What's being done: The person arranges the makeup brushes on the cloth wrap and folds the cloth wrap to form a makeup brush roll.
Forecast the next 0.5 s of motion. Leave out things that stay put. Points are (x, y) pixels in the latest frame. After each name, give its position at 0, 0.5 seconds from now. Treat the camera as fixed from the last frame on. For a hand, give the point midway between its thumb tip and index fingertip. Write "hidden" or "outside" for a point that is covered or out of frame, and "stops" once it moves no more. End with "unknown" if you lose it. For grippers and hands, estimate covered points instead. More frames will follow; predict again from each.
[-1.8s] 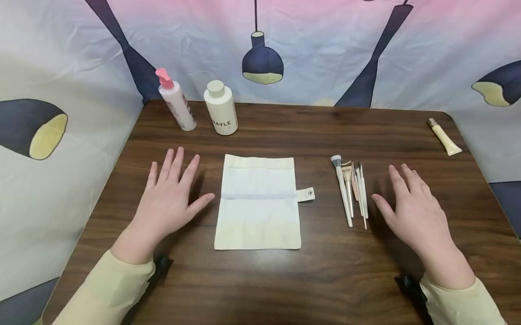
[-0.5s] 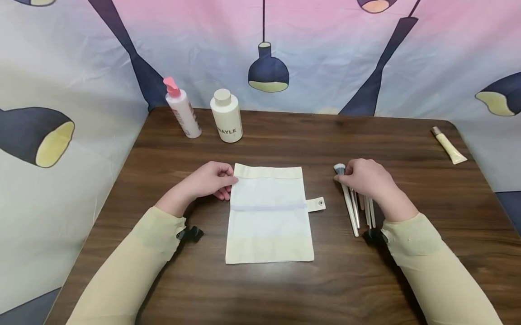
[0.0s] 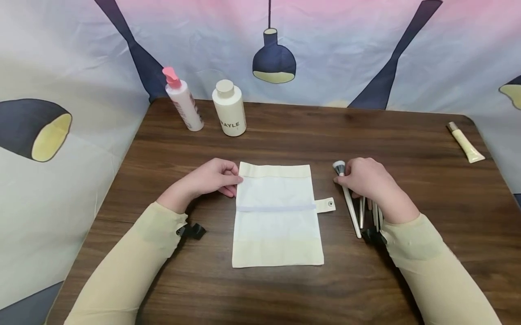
white brush with fluffy gray bristles: (349, 200) (346, 189)
right hand: (335, 181) (334, 170)

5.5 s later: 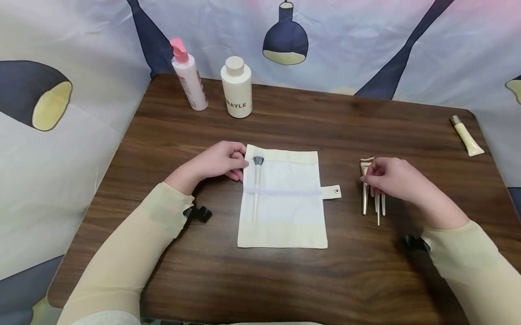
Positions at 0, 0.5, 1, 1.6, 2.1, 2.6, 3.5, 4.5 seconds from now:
wide gold makeup brush: (365, 186) (359, 184) (357, 185) (328, 169) (295, 161) (279, 157) (276, 174) (272, 192)
right hand: (358, 180) (351, 174) (345, 170) (319, 153) (289, 145) (277, 142) (272, 153) (268, 174)

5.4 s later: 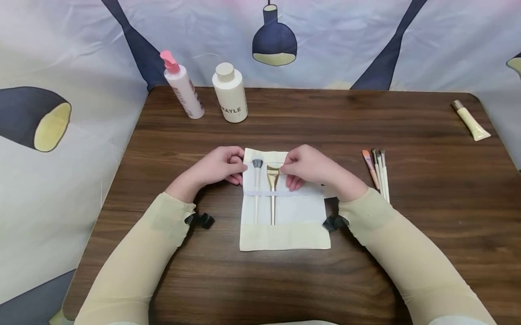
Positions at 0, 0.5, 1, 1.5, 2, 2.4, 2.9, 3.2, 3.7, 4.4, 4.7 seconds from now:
short pink brush with orange bristles: (371, 169) (371, 169) (373, 167) (372, 169) (371, 170) (365, 169) (350, 164) (321, 164) (292, 167) (287, 183) (286, 189)
right hand: (277, 174) (329, 161) (364, 160) (361, 163) (357, 158) (351, 160) (340, 156) (314, 154) (286, 158) (281, 172) (282, 177)

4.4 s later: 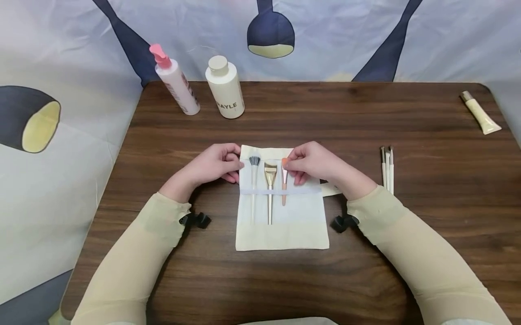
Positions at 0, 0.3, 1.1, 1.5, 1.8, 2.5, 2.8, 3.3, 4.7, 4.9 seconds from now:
slim cream brush with brown tip: (392, 173) (392, 173) (392, 173) (392, 173) (392, 173) (392, 173) (381, 176) (381, 177) (379, 166) (364, 163)
right hand: (279, 170) (280, 175) (296, 166) (325, 160) (373, 162) (378, 165) (375, 162) (377, 164) (371, 151) (356, 147)

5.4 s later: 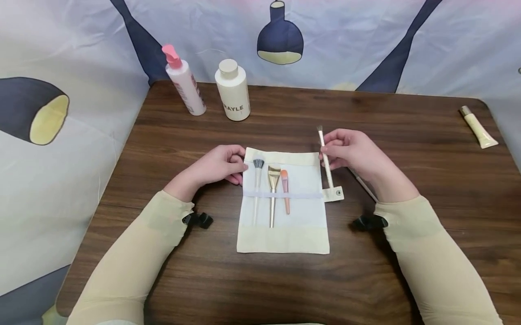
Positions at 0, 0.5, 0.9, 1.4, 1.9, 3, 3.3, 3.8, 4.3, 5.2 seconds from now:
slim cream brush with brown tip: (326, 159) (308, 158) (301, 166) (300, 176) (298, 187) (296, 193) stops
slim white brush with gray tip: (392, 189) (392, 189) (392, 189) (392, 189) (392, 189) (392, 189) (392, 189) (395, 185) (392, 184) (346, 172)
right hand: (317, 148) (303, 148) (296, 155) (292, 161) (295, 175) (326, 164) (356, 166) (378, 172) (375, 165) (338, 152)

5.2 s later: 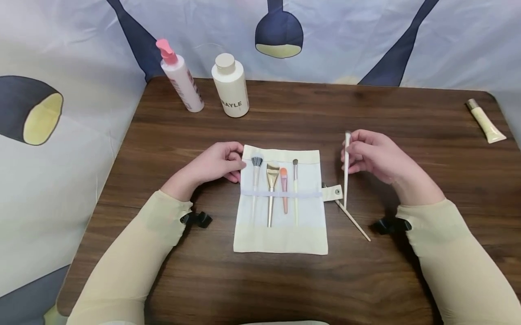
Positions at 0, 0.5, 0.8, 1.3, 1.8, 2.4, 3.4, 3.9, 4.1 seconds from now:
slim white brush with gray tip: (346, 171) (317, 160) (315, 152) (308, 173) (306, 188) (304, 192) stops
thin beige detail brush: (347, 213) (347, 213) (347, 213) (347, 213) (347, 213) (347, 213) (355, 205) (354, 193) (350, 180)
right hand: (339, 149) (316, 140) (314, 137) (305, 154) (306, 168) (309, 169) (330, 192) (333, 170) (335, 158)

